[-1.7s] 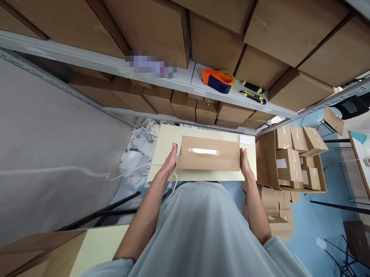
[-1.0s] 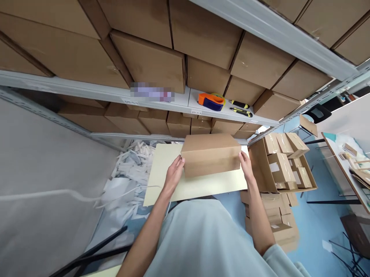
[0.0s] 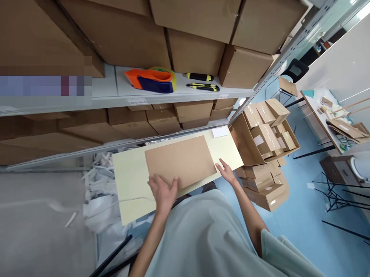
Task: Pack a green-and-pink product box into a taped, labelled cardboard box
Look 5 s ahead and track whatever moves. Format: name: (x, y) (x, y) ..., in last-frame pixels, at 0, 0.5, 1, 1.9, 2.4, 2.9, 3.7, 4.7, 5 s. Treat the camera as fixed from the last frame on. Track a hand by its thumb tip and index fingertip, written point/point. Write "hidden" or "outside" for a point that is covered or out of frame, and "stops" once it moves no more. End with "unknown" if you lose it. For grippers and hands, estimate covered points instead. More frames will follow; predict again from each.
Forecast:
white label with yellow mark: (220, 132) (220, 132) (220, 132) (220, 132) (217, 130) (205, 134) (206, 133) (212, 157) (212, 170)
left hand: (176, 177)/(156, 174) (215, 148)/(209, 142) (217, 138)/(207, 136) (217, 143)/(210, 137) (214, 132)/(211, 135) (202, 136)/(203, 134) (203, 133)/(204, 133) (209, 155)/(203, 160) (207, 163)/(202, 165)
right hand: (215, 164)/(217, 159) (228, 136)/(228, 135) (222, 135)/(221, 133) (223, 134)/(222, 133) (218, 134)/(216, 134) (216, 136)/(210, 129) (215, 136)/(209, 130) (214, 137)/(211, 132) (214, 172)/(212, 174)

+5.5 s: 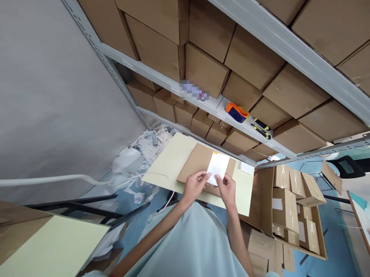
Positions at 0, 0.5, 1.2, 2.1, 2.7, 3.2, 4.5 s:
white label with yellow mark: (217, 168) (203, 163) (197, 165) (208, 168) (241, 171) (213, 160) (190, 174)
white label backing paper: hidden hidden hidden (189, 172) (113, 133) hidden hidden
left hand: (213, 174)/(210, 177) (184, 172)/(187, 174) (173, 175)/(176, 178) (178, 175)/(179, 178) (110, 134)/(106, 132) (169, 142)/(176, 144) (180, 167)/(180, 170)
right hand: (216, 175)/(216, 182) (198, 170)/(199, 176) (189, 172)/(193, 180) (207, 176)/(206, 178) (244, 179)/(244, 179) (220, 172)/(221, 172) (203, 179)/(204, 179)

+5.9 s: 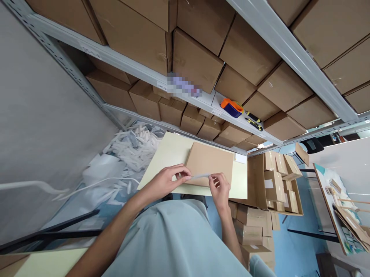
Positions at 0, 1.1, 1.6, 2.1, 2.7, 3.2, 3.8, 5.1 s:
white label with yellow mark: (201, 177) (232, 187) (232, 185) (233, 186) (243, 185) (235, 180) (232, 177) (222, 174)
left hand: (191, 175)/(190, 180) (224, 178)/(217, 178) unknown
right hand: (211, 177)/(209, 179) (238, 198)/(234, 200) (237, 195)/(234, 196) (240, 196)/(237, 197) (243, 196)/(242, 200) (235, 192)/(234, 196) (231, 190)/(232, 195) (222, 188)/(224, 194)

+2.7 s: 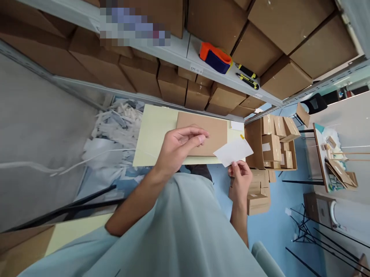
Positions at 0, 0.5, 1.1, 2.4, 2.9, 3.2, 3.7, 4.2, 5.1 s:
white label with yellow mark: (234, 151) (223, 146) (219, 144) (206, 142) (208, 143) (209, 145) (199, 149) (195, 143) (206, 141)
left hand: (206, 137)/(208, 137) (193, 139)/(193, 140) (190, 138)/(188, 142) (174, 133)/(169, 140) (176, 135)/(174, 138) (179, 133)/(183, 134) (192, 142)/(195, 141) (191, 137)/(190, 141) (162, 121)/(176, 123)
right hand: (234, 162)/(233, 165) (223, 158)/(224, 163) (219, 157)/(221, 162) (207, 157)/(211, 162) (208, 157)/(212, 162) (208, 161)/(212, 166) (202, 155)/(207, 160) (200, 153)/(204, 158) (207, 155)/(211, 162)

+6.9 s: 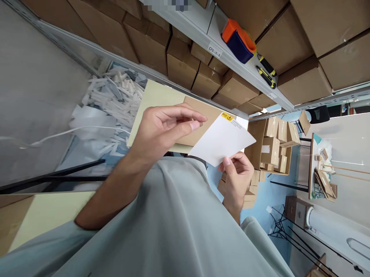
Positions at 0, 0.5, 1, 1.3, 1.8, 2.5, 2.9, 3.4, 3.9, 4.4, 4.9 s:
white label with yellow mark: (223, 139) (225, 141) (223, 148) (224, 148) (234, 157) (228, 155) (230, 154) (232, 143) (242, 130) (228, 119) (207, 127)
left hand: (204, 123)/(204, 124) (217, 147)/(210, 137) (215, 143)/(206, 143) (216, 147)/(211, 142) (202, 142)/(208, 138) (196, 145)/(194, 145) (199, 143)/(197, 142) (212, 141)/(210, 131) (228, 131)/(223, 124) (217, 123)/(211, 113) (197, 128)/(194, 123)
right hand: (223, 156)/(224, 163) (226, 158)/(224, 164) (221, 159)/(220, 165) (222, 165)/(223, 169) (231, 175)/(230, 180) (226, 173)/(226, 178) (227, 172)/(228, 176) (232, 159)/(231, 164) (239, 147)/(237, 154) (229, 132)/(229, 137) (210, 133)/(209, 135)

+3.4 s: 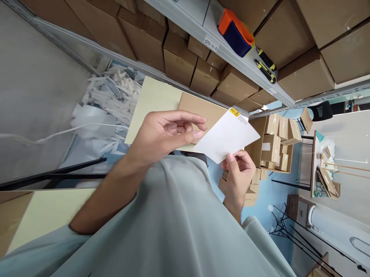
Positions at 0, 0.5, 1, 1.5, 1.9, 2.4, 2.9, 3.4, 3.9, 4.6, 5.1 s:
white label with yellow mark: (227, 136) (238, 123) (224, 113) (205, 124) (203, 126) (201, 126) (201, 126) (200, 126) (197, 123) (199, 123) (198, 126)
left hand: (205, 134)/(203, 124) (222, 123)/(217, 116) (213, 117)/(207, 108) (196, 125)/(192, 120) (194, 127)/(191, 122) (194, 125)/(190, 122) (193, 125)/(191, 120) (198, 130)/(201, 119) (189, 130)/(192, 116) (194, 132)/(194, 120) (188, 145)/(188, 132)
right hand: (227, 154)/(227, 159) (236, 141)/(234, 149) (226, 127)/(226, 132) (209, 130)/(207, 132) (208, 131)/(206, 133) (206, 131)/(204, 134) unknown

